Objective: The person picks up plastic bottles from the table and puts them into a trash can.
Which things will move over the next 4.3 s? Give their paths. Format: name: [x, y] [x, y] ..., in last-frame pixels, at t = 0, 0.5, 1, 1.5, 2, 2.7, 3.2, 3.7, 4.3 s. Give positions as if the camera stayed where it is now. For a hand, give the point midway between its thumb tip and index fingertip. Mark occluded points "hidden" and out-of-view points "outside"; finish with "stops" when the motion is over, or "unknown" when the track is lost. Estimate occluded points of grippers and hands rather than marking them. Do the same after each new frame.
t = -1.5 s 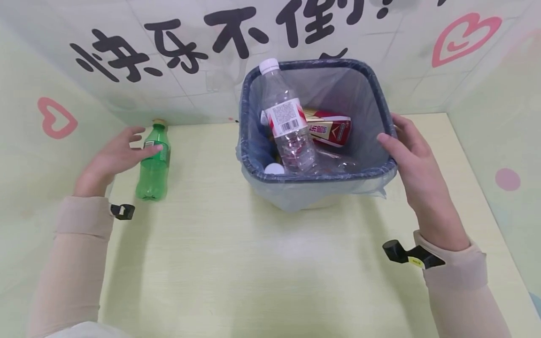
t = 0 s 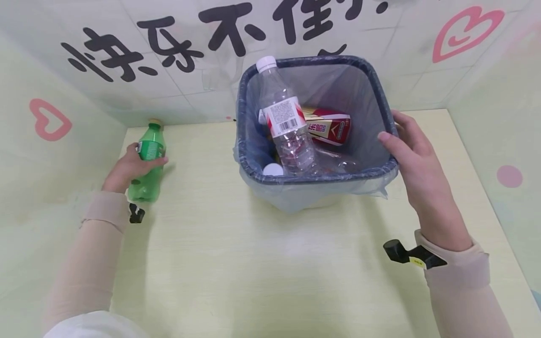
green plastic soda bottle: [149, 161] [149, 161] [141, 159] [127, 140] [112, 108] [109, 88] [129, 66] [161, 53] [229, 46]
left hand: [143, 150] [142, 154] [133, 149] [122, 128] [106, 101] [104, 80] [122, 58] [158, 43] [227, 23]

